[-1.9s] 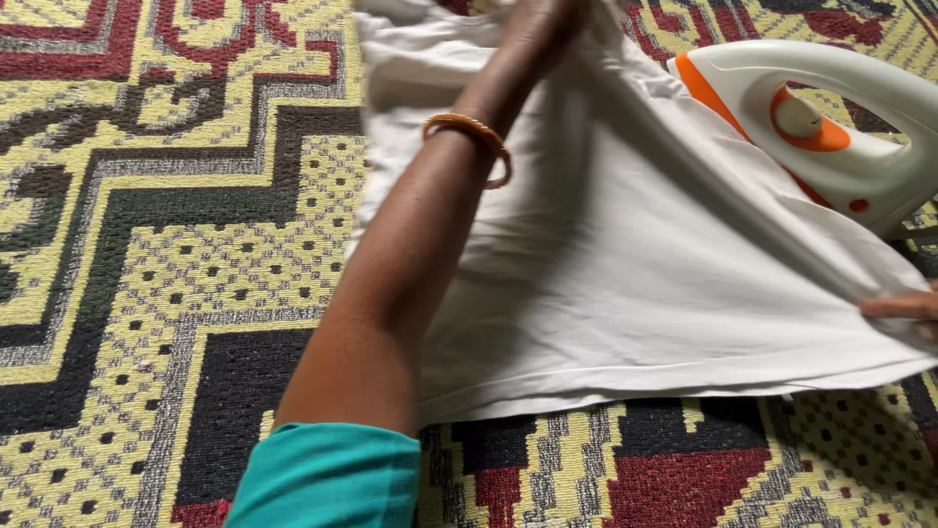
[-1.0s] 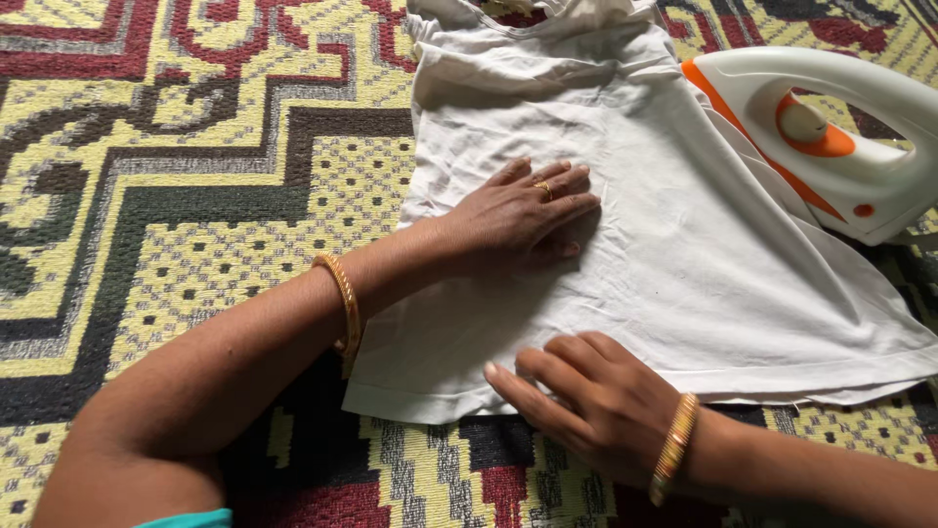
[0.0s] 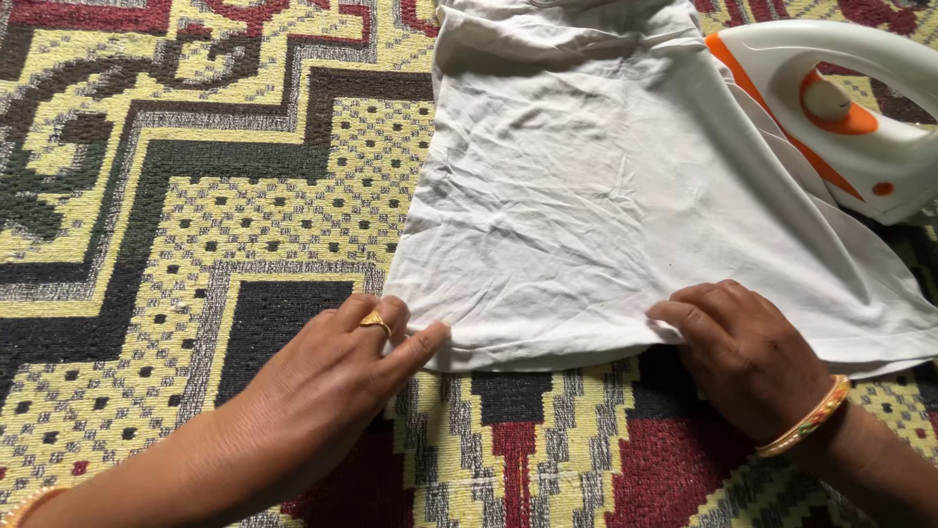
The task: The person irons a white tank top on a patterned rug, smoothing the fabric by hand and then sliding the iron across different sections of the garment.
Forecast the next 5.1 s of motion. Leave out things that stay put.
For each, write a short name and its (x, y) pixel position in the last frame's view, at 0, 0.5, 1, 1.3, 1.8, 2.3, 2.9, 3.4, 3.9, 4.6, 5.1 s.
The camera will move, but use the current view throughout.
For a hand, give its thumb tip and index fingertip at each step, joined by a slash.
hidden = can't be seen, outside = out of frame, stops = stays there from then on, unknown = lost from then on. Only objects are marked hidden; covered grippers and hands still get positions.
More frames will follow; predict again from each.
white tank top: (630, 183) (615, 196) (607, 195) (605, 189) (601, 200) (607, 211) (630, 195) (628, 195) (627, 203) (611, 212) (611, 205)
left hand: (385, 359)/(439, 320) (387, 415)/(417, 390) (425, 82)/(407, 99) (396, 67)/(386, 70) (391, 460)/(393, 406) (454, 397)/(456, 380) (345, 224)/(353, 209) (403, 199)/(409, 190) (581, 366)/(553, 326) (378, 400)/(372, 395) (301, 419)/(301, 394)
right hand: (673, 336)/(662, 312) (667, 391)/(652, 343) (497, 482)/(444, 391) (494, 459)/(444, 387) (496, 407)/(482, 384) (509, 406)/(501, 362) (633, 280)/(670, 302) (642, 287)/(655, 307) (587, 360)/(598, 350) (563, 392)/(550, 364) (623, 377)/(609, 373)

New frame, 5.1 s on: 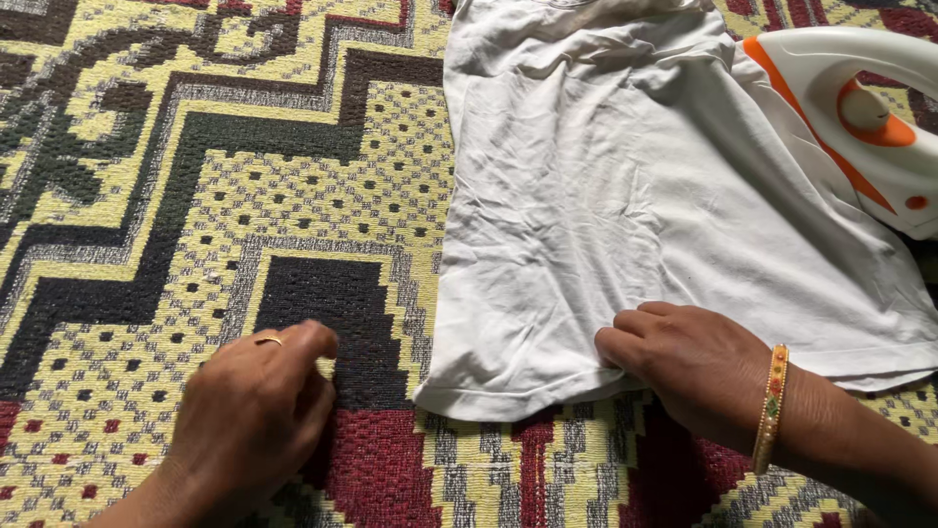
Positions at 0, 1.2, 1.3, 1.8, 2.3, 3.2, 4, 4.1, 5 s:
white tank top: (642, 198) (646, 181) (645, 181) (645, 181) (648, 168) (641, 192) (618, 189) stops
left hand: (329, 381)/(330, 357) (428, 75)/outside (436, 84)/(418, 16) (491, 125)/(507, 120) (447, 361)/(499, 322) (577, 322)/(567, 228) (423, 75)/(391, 26) (442, 71)/(417, 25) (586, 152)/(586, 99)
right hand: (642, 366)/(629, 361) (603, 434)/(563, 401) (649, 389)/(619, 363) (710, 318)/(692, 298) (724, 367)/(708, 334) (678, 374)/(711, 365) (604, 194)/(630, 129) (607, 189)/(635, 124) (653, 179)/(677, 102)

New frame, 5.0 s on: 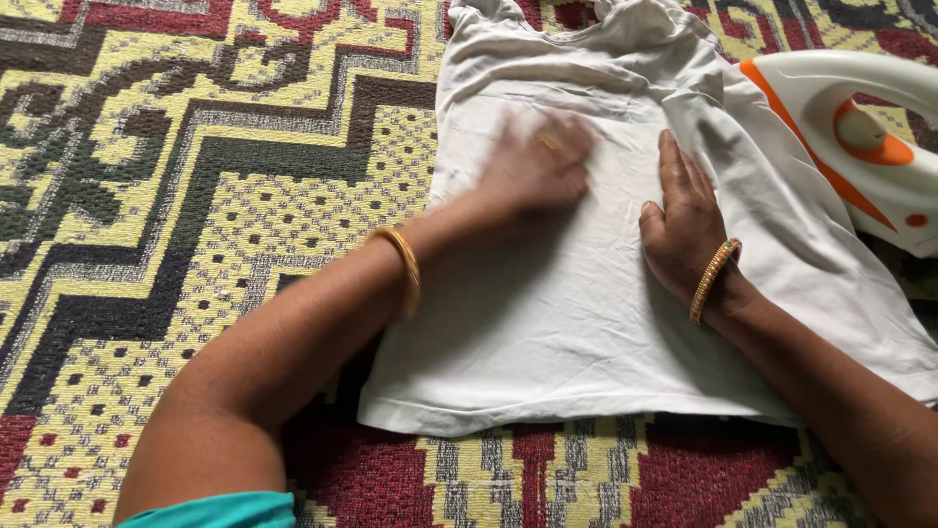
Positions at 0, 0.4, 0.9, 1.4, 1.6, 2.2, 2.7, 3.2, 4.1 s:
left hand: (582, 177)/(582, 124) (415, 100)/(398, 112) (431, 194)/(412, 199) (421, 237)/(408, 236) (423, 252)/(408, 248) (484, 338)/(506, 301) (466, 222)/(469, 214) (451, 205)/(447, 210) (509, 287)/(482, 250)
right hand: (651, 205)/(674, 130) (642, 205)/(662, 131) (635, 205)/(650, 137) (630, 204)/(633, 144) (614, 210)/(610, 157) (498, 222)/(498, 196) (488, 205)/(484, 203) (488, 208)/(464, 196) (547, 240)/(552, 176)

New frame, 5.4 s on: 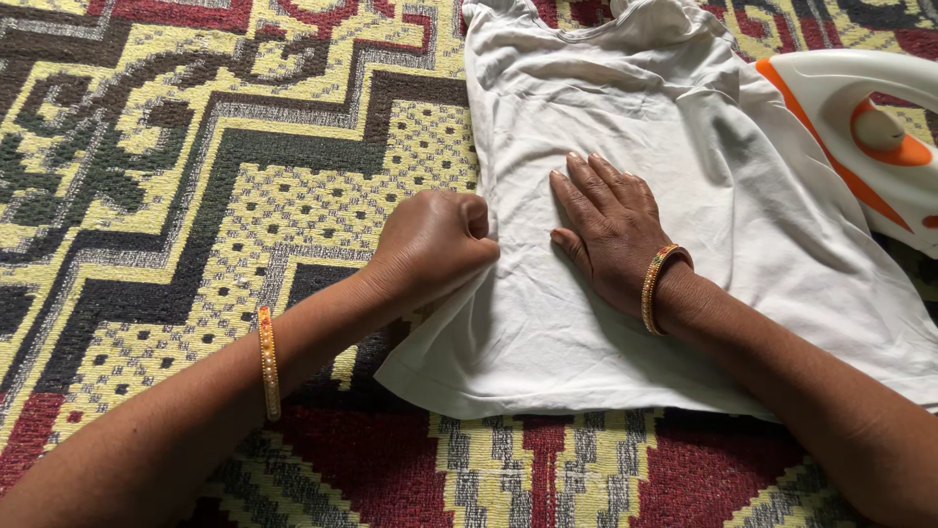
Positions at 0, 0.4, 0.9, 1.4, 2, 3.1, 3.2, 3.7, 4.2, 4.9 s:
white tank top: (627, 217) (621, 216) (627, 215) (622, 215) (616, 220) (607, 220) (612, 217) (616, 213) (612, 216) (630, 205)
left hand: (480, 241)/(474, 245) (386, 219)/(382, 223) (465, 247)/(454, 250) (502, 305)/(500, 279) (594, 296)/(608, 222) (555, 131)/(544, 82) (525, 123)/(513, 75) (474, 83)/(450, 48) (464, 87)/(458, 99) (629, 150)/(641, 128)
right hand: (556, 234)/(560, 170) (557, 235)/(560, 172) (558, 233)/(562, 170) (557, 233)/(560, 169) (493, 491)/(411, 442) (641, 151)/(660, 109) (625, 162)/(648, 108) (501, 381)/(465, 293) (696, 150)/(717, 150) (760, 79)/(774, 57)

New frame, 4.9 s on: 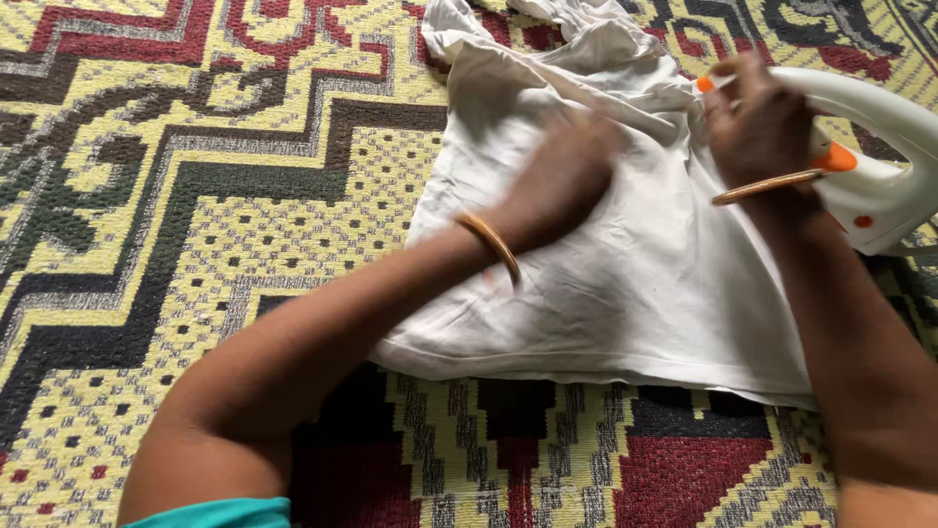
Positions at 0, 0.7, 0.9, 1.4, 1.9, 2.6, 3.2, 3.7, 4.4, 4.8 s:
white tank top: (598, 217) (607, 209) (608, 208) (593, 213) (578, 215) stops
white and orange iron: (828, 157) (833, 151) (855, 141) (746, 179) (662, 282) (698, 313) (511, 340) (643, 338) (643, 343) (706, 300)
left hand: (594, 164)/(605, 143) (569, 228)/(559, 171) (573, 246)/(573, 189) (487, 162)/(485, 116) (487, 157)/(485, 112) (470, 217)/(471, 163) (458, 196)/(465, 148) (441, 222)/(456, 174) (433, 214)/(450, 168) (517, 248)/(516, 184)
right hand: (712, 95)/(724, 76) (813, 120)/(849, 82) (818, 109)/(852, 55) (758, 151)/(744, 88) (683, 282)/(628, 246) (761, 320)/(677, 284) (549, 352)/(478, 314) (707, 346)/(622, 313) (689, 362)/(620, 312) (725, 287)/(702, 225)

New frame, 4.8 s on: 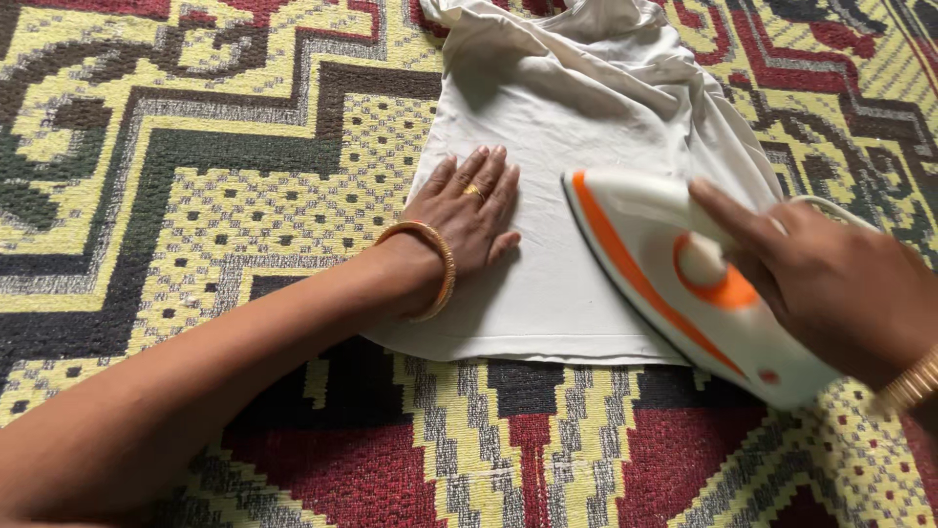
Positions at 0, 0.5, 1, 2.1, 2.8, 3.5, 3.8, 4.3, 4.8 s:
white and orange iron: (711, 279) (691, 177) (708, 260) (705, 281) (659, 201) (632, 170) (578, 195) (560, 190) (466, 252)
left hand: (515, 227)/(513, 159) (502, 207)/(493, 145) (503, 207)/(486, 145) (502, 213)/(485, 148) (501, 213)/(486, 150) (502, 216)/(488, 149) (517, 172)/(515, 114) (624, 171)/(620, 136) (500, 240)/(487, 154)
right hand: (728, 265)/(707, 202) (690, 142)/(702, 85) (705, 236)/(733, 185) (706, 264)/(717, 187) (652, 169)/(675, 115) (610, 131)/(642, 91) (623, 123)/(619, 108) (686, 237)/(685, 165) (679, 243)/(680, 161)

